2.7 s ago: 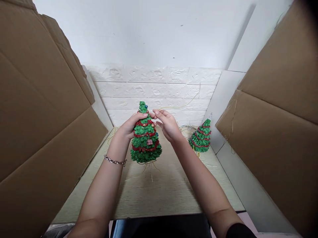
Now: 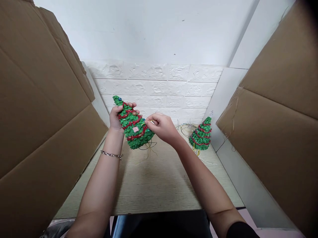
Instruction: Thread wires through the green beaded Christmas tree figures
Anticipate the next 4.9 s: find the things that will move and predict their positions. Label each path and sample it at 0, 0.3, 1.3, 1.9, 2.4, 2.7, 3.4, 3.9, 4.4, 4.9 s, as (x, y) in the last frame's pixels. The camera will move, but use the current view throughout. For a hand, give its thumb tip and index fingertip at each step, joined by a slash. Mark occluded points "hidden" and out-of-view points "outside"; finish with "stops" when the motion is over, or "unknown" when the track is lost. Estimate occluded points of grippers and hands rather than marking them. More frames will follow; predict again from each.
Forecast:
green beaded Christmas tree: (133, 126) (135, 126) (140, 123) (140, 122) (135, 118) (137, 120) (139, 123) (138, 122) (143, 125) (138, 121)
thin yellow wire: (152, 122) (151, 124) (159, 118) (160, 117) (164, 122) (163, 119) (159, 120) (159, 119) (154, 122) (160, 117)
left hand: (123, 107)/(131, 106) (126, 108)/(134, 107) (131, 102)/(137, 102) (130, 100)/(136, 102) (122, 96)/(128, 100) (126, 100)/(132, 101) (134, 103)/(139, 103) (131, 102)/(136, 103) (138, 105)/(143, 105) (130, 102)/(135, 102)
right hand: (146, 122)/(146, 125) (145, 123)/(144, 125) (152, 115)/(160, 117) (155, 116)/(155, 121) (160, 123)/(159, 126) (164, 116)/(161, 120) (163, 114)/(161, 115) (162, 114)/(159, 113) (153, 112)/(155, 114) (157, 115)/(157, 117)

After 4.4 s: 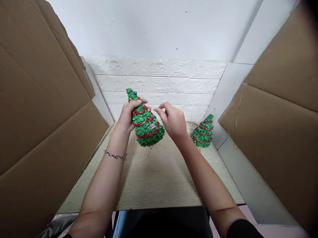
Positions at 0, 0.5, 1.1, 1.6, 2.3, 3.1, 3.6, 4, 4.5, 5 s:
green beaded Christmas tree: (145, 122) (139, 118) (140, 119) (137, 118) (133, 115) (128, 113) (127, 112) (129, 113) (133, 114) (134, 117)
thin yellow wire: (156, 119) (162, 113) (159, 118) (152, 117) hidden hidden hidden hidden hidden hidden
thin yellow wire: hidden hidden hidden hidden hidden (159, 148) (158, 143) (162, 144) (163, 148) (161, 125)
left hand: (140, 101)/(145, 102) (131, 98)/(137, 99) (132, 98)/(137, 99) (127, 96)/(133, 98) (120, 94)/(124, 95) (111, 90)/(118, 95) (110, 90)/(116, 95) (110, 89)/(117, 94) (118, 91)/(122, 96) (122, 94)/(128, 97)
right hand: (155, 109)/(157, 111) (159, 112)/(159, 114) (155, 117)/(153, 121) (152, 117)/(144, 114) (153, 119)/(150, 119) (149, 138)/(152, 132) (158, 136)/(154, 138) (158, 143)/(160, 141) (157, 143)/(155, 142) (160, 121)/(157, 121)

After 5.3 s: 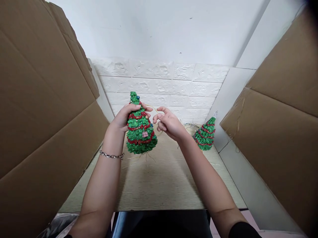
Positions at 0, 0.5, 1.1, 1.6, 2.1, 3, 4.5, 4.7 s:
green beaded Christmas tree: (140, 128) (139, 129) (138, 125) (138, 123) (140, 124) (149, 126) (141, 119) (141, 120)
thin yellow wire: (156, 115) (155, 122) (168, 119) (167, 116) (165, 118) (173, 110) (177, 106) (176, 107)
left hand: (140, 107)/(145, 108) (138, 108)/(148, 107) (132, 101)/(138, 102) (131, 99)/(136, 100) (134, 101)/(139, 102) (146, 104)/(149, 105) (129, 95)/(133, 98) (129, 95)/(132, 98)
right hand: (157, 115)/(158, 111) (155, 129)/(159, 132) (161, 127)/(160, 125) (167, 116)/(166, 116) (166, 117)/(164, 117) (169, 112)/(170, 113) (174, 106)/(176, 107) (173, 108)/(175, 108)

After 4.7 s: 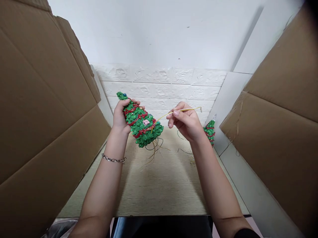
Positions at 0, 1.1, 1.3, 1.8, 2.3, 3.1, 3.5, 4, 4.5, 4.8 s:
thin yellow wire: (176, 111) (187, 123) (187, 128) (182, 135) (173, 141) (162, 148) (164, 143) (171, 131) (154, 126) (153, 129)
left hand: (130, 99)/(133, 103) (122, 98)/(125, 101) (122, 97)/(125, 101) (123, 99)/(126, 101) (124, 99)/(126, 101) (131, 100)/(133, 102) (132, 100)/(134, 103) (127, 99)/(130, 101) (127, 99)/(131, 101) (130, 99)/(133, 101)
right hand: (173, 112)/(174, 113) (175, 117)/(173, 119) (176, 119)/(173, 122) (173, 123)/(170, 129) (156, 130)/(154, 133) (139, 144)/(140, 119) (146, 131)/(146, 113) (159, 123)/(146, 105) (156, 127)/(149, 99) (150, 126)/(148, 110)

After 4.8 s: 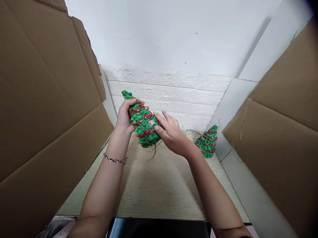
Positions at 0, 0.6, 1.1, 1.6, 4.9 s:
green beaded Christmas tree: (144, 123) (144, 123) (145, 126) (148, 125) (142, 151)
left hand: (136, 100)/(139, 102) (136, 99)/(139, 102) (139, 101)/(142, 103) (140, 101)/(144, 103) (128, 126)/(136, 130)
right hand: (155, 128)/(153, 112) (155, 127)/(157, 108) (150, 130)/(150, 114) (151, 141)/(152, 111) unknown

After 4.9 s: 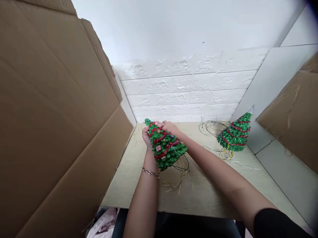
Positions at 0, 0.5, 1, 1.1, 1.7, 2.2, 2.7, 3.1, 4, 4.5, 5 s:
green beaded Christmas tree: (165, 146) (165, 141) (166, 135) (166, 135) (173, 148) (174, 153) (175, 152) (175, 154) (171, 142) (166, 134) (173, 135)
thin yellow wire: hidden hidden hidden (188, 121) (188, 131) (186, 133) (194, 122) (190, 124) (207, 128) (198, 151) (201, 157)
left hand: (148, 122)/(156, 125) (150, 122)/(157, 124) (149, 119)/(156, 120) (150, 120)/(157, 121) (168, 126)/(176, 126) (172, 130)/(184, 132) (174, 130)/(188, 131) (175, 132)/(185, 130) (161, 123)/(168, 121) (153, 120)/(157, 121) (164, 118)/(162, 121)

